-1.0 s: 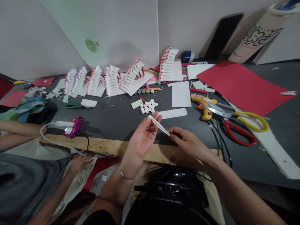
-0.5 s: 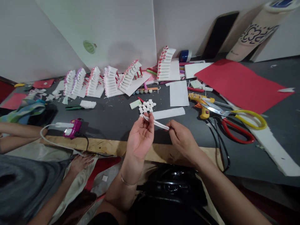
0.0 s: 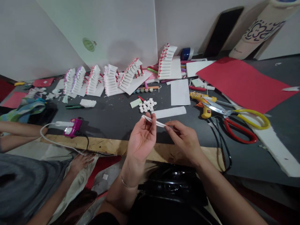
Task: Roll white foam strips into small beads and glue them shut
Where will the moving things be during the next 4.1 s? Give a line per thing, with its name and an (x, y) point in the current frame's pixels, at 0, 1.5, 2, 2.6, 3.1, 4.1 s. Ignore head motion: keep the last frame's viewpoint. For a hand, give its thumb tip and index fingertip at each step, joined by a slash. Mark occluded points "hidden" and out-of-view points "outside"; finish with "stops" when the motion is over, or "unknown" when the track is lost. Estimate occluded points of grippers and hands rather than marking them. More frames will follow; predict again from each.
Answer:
white foam strip for a bead: (155, 122) (165, 129) (167, 128) (165, 129) stops
left hand: (143, 121)/(144, 116) (154, 127)/(156, 130) (155, 127)/(161, 129) (155, 127)/(158, 128) (158, 128)/(158, 129) (155, 129)/(158, 130)
right hand: (166, 128)/(163, 128) (178, 128)/(177, 130) (180, 127)/(177, 129) (175, 127)/(175, 128) (175, 128)/(175, 130) (178, 132)/(172, 132)

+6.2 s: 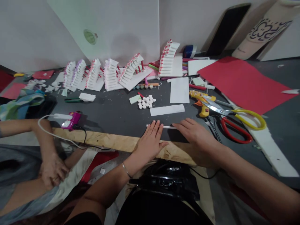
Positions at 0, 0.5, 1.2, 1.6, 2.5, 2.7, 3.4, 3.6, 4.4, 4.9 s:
white foam strip for a bead: (164, 127) (166, 126) (164, 126) (162, 127) (165, 128) (167, 126) (161, 98) (158, 101) (163, 104) (165, 98)
left hand: (168, 144)/(162, 126) (168, 143)/(163, 125) (166, 143)/(166, 127) (167, 142)/(165, 126) (153, 128)/(155, 130) (156, 128)/(158, 128) (155, 102)/(156, 109) (153, 104)/(155, 112) (160, 111)/(159, 114) (156, 110)/(153, 110)
right hand: (181, 131)/(172, 127) (179, 127)/(176, 128) (176, 137)/(172, 125) (168, 146)/(175, 128) (179, 127)/(178, 127) (182, 127)/(179, 127) (159, 100)/(157, 105) (157, 100)/(155, 106) (168, 93)/(164, 100) (159, 101)/(159, 108)

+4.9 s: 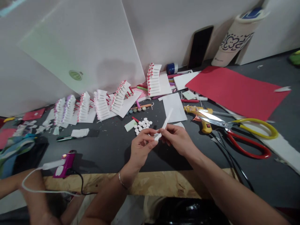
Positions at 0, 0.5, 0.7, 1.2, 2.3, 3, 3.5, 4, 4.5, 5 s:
white foam strip for a bead: (164, 126) (161, 133) (162, 134) (166, 132) stops
left hand: (157, 143)/(154, 143) (150, 134)/(146, 137) (152, 135)/(148, 138) (150, 133)/(150, 133) (151, 134)/(153, 134) (152, 136)/(154, 134) (154, 135)/(154, 135) (153, 136)/(154, 135) (153, 134)/(152, 134) (152, 136)/(156, 133)
right hand: (158, 130)/(159, 136) (152, 137)/(154, 137) (151, 137)/(154, 136) (155, 133)/(156, 136) (153, 136)/(155, 138) (154, 134)/(155, 138) stops

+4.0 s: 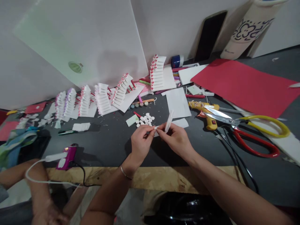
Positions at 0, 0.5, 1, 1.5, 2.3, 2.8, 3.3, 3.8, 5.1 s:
white foam strip for a bead: (167, 128) (167, 127) (167, 126) (167, 126) (168, 127) (171, 126) (170, 127) (164, 123) (158, 132)
left hand: (155, 131)/(156, 130) (155, 129)/(154, 130) (154, 131)/(158, 129) (156, 130)/(158, 128) (155, 130)/(157, 128) (156, 131)/(158, 130) (155, 130)/(157, 128) (156, 130)/(153, 128) (162, 136)/(157, 133)
right hand: (158, 131)/(158, 133) (157, 131)/(157, 133) (158, 130)/(158, 132) (157, 130)/(157, 131) (156, 130)/(158, 132) (157, 130)/(159, 131) (157, 131)/(158, 131) (174, 123)/(178, 109) (160, 133)/(160, 134)

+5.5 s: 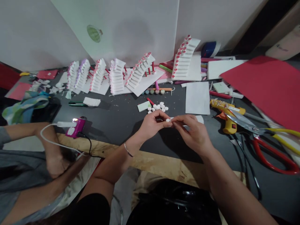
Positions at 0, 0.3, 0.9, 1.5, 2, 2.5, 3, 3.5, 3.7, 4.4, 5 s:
left hand: (176, 126)/(167, 121) (178, 128)/(167, 123) (172, 124)/(171, 122) (173, 122)/(168, 119) (173, 121)/(170, 119) (173, 122)/(175, 119) (172, 119)/(171, 118) (174, 122)/(169, 120) (173, 120)/(168, 119) (174, 122)/(172, 117) (172, 119)/(173, 117)

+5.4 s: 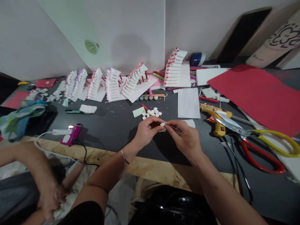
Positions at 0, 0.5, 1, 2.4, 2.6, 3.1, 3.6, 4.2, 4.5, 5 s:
left hand: (166, 128)/(165, 123) (165, 127)/(165, 123) (166, 129)/(163, 125) (163, 126)/(165, 123) (163, 125)/(164, 122) (168, 130)/(161, 127) (166, 129)/(168, 124) (165, 127)/(165, 123) (167, 130)/(164, 126) (172, 135)/(164, 127)

